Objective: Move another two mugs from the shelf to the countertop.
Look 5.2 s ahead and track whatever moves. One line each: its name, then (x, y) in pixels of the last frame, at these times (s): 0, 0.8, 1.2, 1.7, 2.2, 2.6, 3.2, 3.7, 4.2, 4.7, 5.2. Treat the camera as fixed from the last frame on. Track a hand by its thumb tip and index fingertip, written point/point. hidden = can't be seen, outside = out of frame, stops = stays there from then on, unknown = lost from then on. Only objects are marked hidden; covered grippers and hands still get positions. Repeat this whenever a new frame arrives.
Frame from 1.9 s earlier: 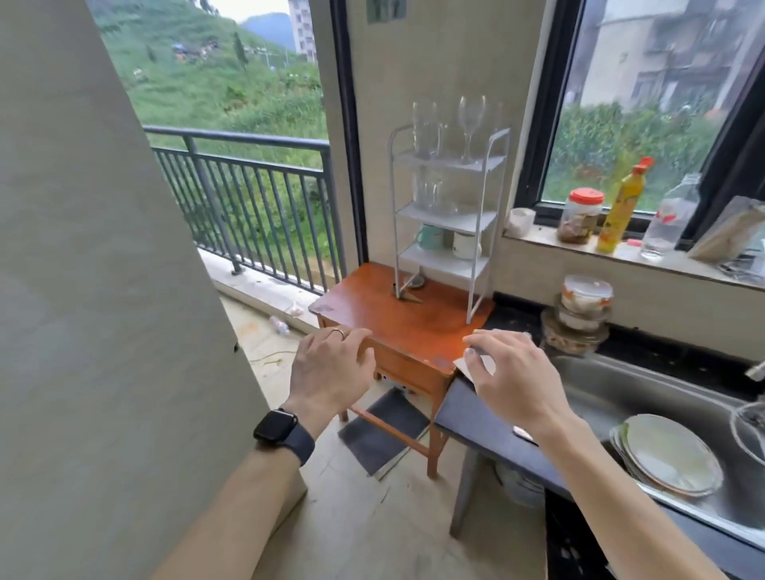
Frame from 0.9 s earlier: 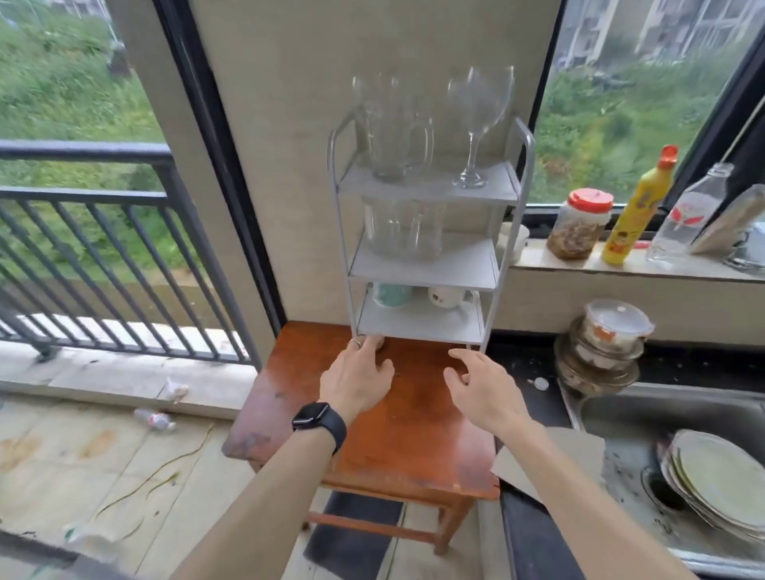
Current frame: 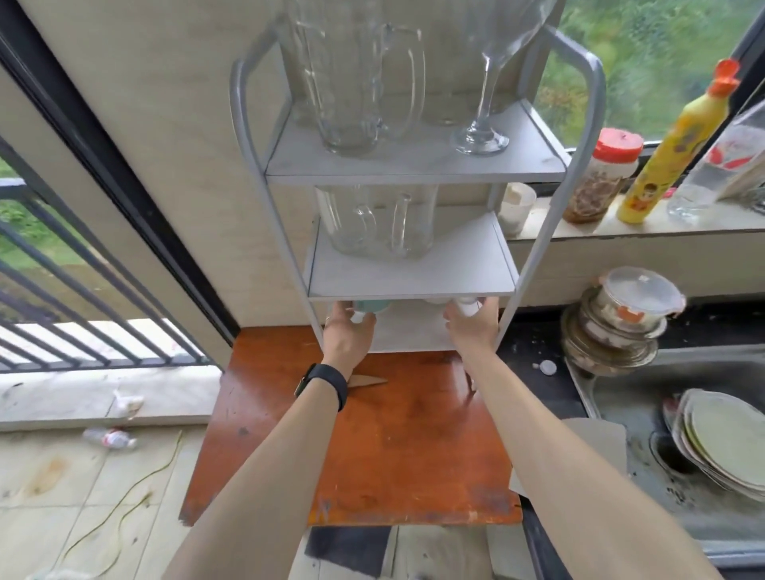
mint green mug: (372, 307) (370, 321) (373, 318) (374, 317) (383, 326) (390, 376) outside hidden hidden hidden hidden
wide cream white mug: (464, 305) (451, 319) (451, 316) (450, 318) (449, 320) (457, 362) outside hidden hidden hidden hidden
left hand: (371, 312)/(356, 306) (376, 337)/(371, 338) (378, 313)/(390, 335) (379, 310)/(392, 329) (379, 316)/(390, 348) (378, 373)/(384, 407) outside unknown
right hand: (448, 297)/(467, 297) (433, 340)/(436, 336) (443, 307)/(423, 339) (446, 312)/(433, 342) (450, 310)/(443, 342) (460, 372)/(461, 408) outside unknown

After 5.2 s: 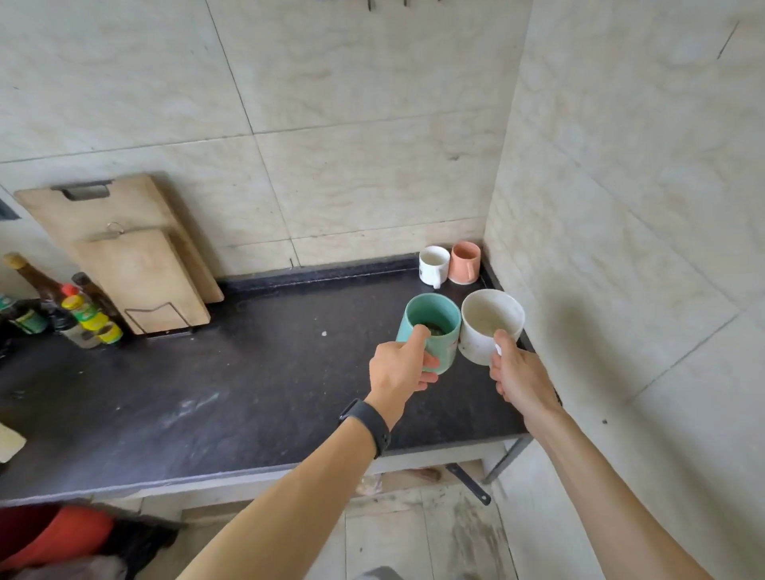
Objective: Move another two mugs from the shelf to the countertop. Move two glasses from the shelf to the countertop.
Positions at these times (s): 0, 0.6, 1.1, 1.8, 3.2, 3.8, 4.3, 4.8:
mint green mug: (430, 330) (441, 291) (447, 286) (446, 290) (444, 301) stops
wide cream white mug: (490, 325) (481, 292) (482, 291) (481, 296) (489, 285) stops
left hand: (423, 333)/(436, 361) (435, 293)/(445, 311) (446, 293)/(455, 305) (448, 297)/(458, 308) (356, 235)/(347, 226) outside unknown
right hand: (498, 331)/(497, 369) (483, 292)/(480, 311) (487, 292)/(480, 307) (485, 297)/(477, 310) (389, 207)/(383, 207) outside unknown

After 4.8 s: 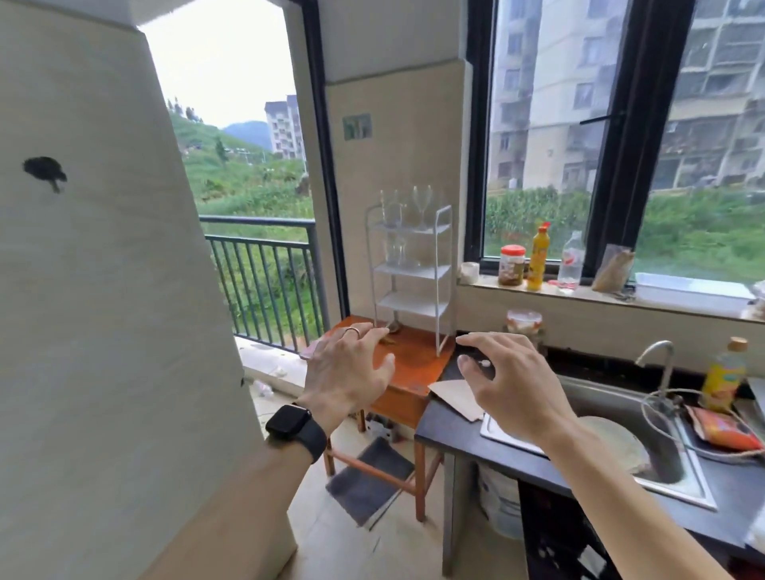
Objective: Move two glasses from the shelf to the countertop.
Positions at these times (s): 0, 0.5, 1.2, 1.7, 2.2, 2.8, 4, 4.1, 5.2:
short ribbed glass cup: (391, 252) (391, 252) (391, 252) (391, 252) (388, 255) (392, 259) outside outside hidden
tall clear glass mug: (405, 254) (405, 254) (405, 254) (405, 254) (404, 256) (408, 270) outside outside hidden
left hand: (394, 353)/(388, 324) (368, 290)/(365, 279) (380, 263)/(382, 258) (389, 246)/(395, 247) (384, 239)/(387, 253) (383, 255)/(377, 265) outside outside unknown
right hand: (463, 356)/(456, 339) (416, 282)/(412, 278) (397, 267)/(402, 262) (398, 240)/(394, 245) (406, 236)/(406, 251) (411, 258)/(402, 272) outside outside unknown

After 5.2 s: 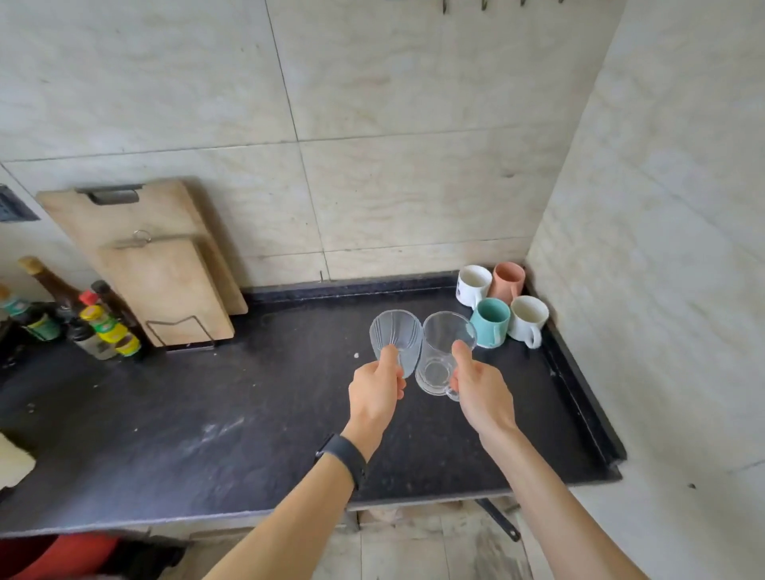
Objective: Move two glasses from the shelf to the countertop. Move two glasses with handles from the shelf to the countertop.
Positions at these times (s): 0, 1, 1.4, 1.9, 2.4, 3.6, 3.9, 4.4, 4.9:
short ribbed glass cup: (396, 338) (421, 282) (418, 275) (418, 273) (418, 266) hidden hidden hidden hidden
tall clear glass mug: (445, 352) (449, 283) (445, 277) (444, 272) (443, 262) hidden hidden hidden hidden
left hand: (390, 352)/(402, 380) (418, 286)/(426, 304) (415, 281)/(424, 294) (419, 275)/(427, 294) (410, 284)/(407, 284) unknown
right hand: (461, 341)/(456, 386) (453, 284)/(443, 305) (450, 279)/(441, 297) (450, 273)/(440, 292) (445, 273)/(451, 279) unknown

